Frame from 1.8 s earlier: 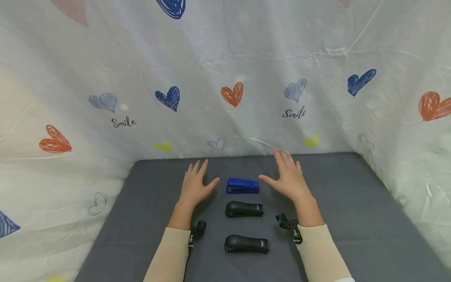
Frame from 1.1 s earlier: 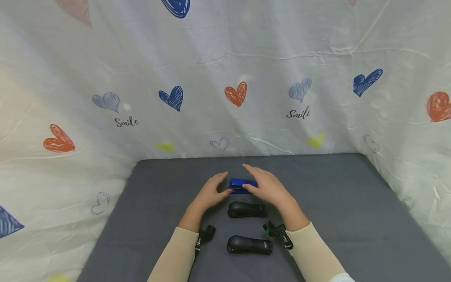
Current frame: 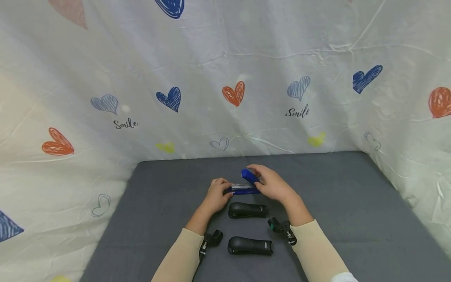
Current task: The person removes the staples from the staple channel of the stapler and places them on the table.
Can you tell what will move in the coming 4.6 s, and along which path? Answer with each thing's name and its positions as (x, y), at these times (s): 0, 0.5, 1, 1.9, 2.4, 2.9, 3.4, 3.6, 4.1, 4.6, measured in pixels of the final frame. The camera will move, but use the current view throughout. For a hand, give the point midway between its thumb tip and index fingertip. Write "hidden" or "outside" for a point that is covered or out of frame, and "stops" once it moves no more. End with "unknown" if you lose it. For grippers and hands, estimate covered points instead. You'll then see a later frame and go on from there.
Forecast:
blue stapler: (247, 188) (250, 189) (254, 189) (257, 188) (258, 188) (257, 188) (255, 189) (252, 189) (247, 191) (246, 191)
right hand: (250, 175) (258, 175) (268, 175) (281, 181) (281, 180) (280, 169) (263, 172) (258, 175) (249, 184) (250, 190)

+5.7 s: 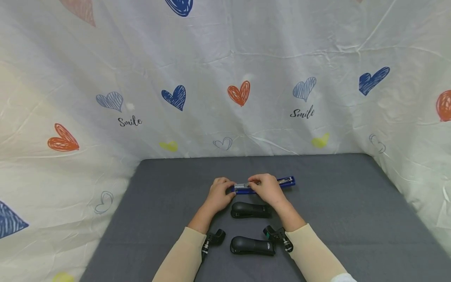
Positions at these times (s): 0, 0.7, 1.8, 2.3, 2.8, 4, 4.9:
blue stapler: (248, 191) (257, 190) (260, 189) stops
silver staple strip: (246, 185) (258, 176) (291, 168) (304, 172) (305, 179) (302, 187) (303, 186)
right hand: (247, 182) (261, 175) (296, 166) (307, 169) (309, 178) (307, 182) (297, 169)

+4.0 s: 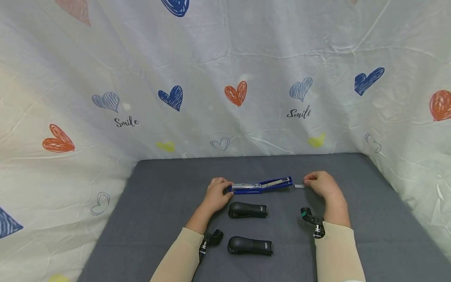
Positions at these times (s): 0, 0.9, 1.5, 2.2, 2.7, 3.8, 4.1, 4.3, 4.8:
blue stapler: (259, 188) (259, 188) (257, 188) (248, 191) (270, 184) stops
right hand: (304, 181) (294, 168) (269, 173) (246, 184) (240, 190) (240, 186) stops

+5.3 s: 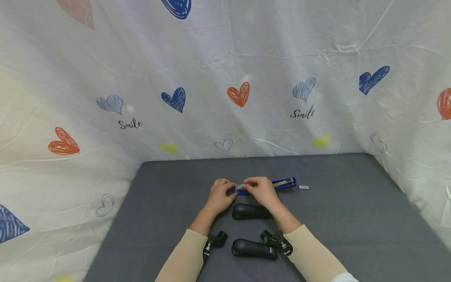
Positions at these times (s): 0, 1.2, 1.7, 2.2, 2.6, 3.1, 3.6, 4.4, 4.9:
blue stapler: (276, 184) (260, 190) stops
silver staple strip: (241, 186) (252, 175) (266, 169) (278, 166) (288, 165) (298, 165) (307, 169) (317, 183) (318, 186)
right hand: (243, 184) (254, 173) (269, 168) (282, 166) (291, 164) (303, 164) (311, 168) (321, 183) (322, 185)

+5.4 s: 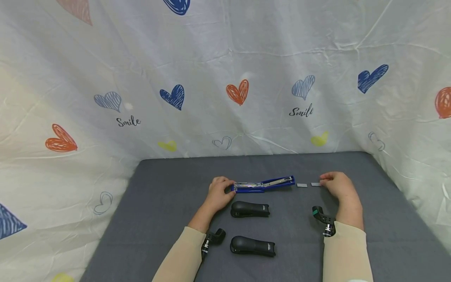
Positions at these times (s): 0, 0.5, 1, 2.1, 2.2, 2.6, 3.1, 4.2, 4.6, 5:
black stapler: (249, 209) (249, 209) (249, 209) (249, 209) (249, 209) (234, 210) (238, 211) (249, 218) (258, 218) (263, 218)
left hand: (234, 187) (234, 187) (234, 187) (234, 187) (234, 187) (234, 187) (230, 195) (235, 213) stops
right hand: (320, 180) (315, 169) (296, 167) (234, 206) (233, 210) (236, 208) (235, 208) (243, 202) (255, 198) (272, 196)

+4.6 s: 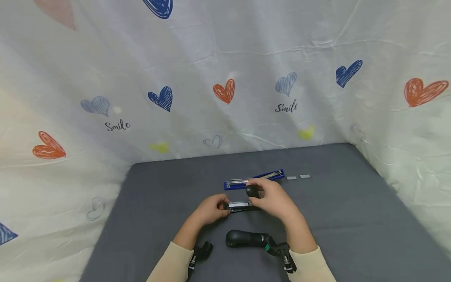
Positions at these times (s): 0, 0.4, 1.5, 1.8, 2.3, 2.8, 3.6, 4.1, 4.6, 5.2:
right hand: (246, 192) (262, 190) (280, 192) (268, 189) (252, 192) (244, 200) (242, 206) (240, 201) (238, 199) (241, 196)

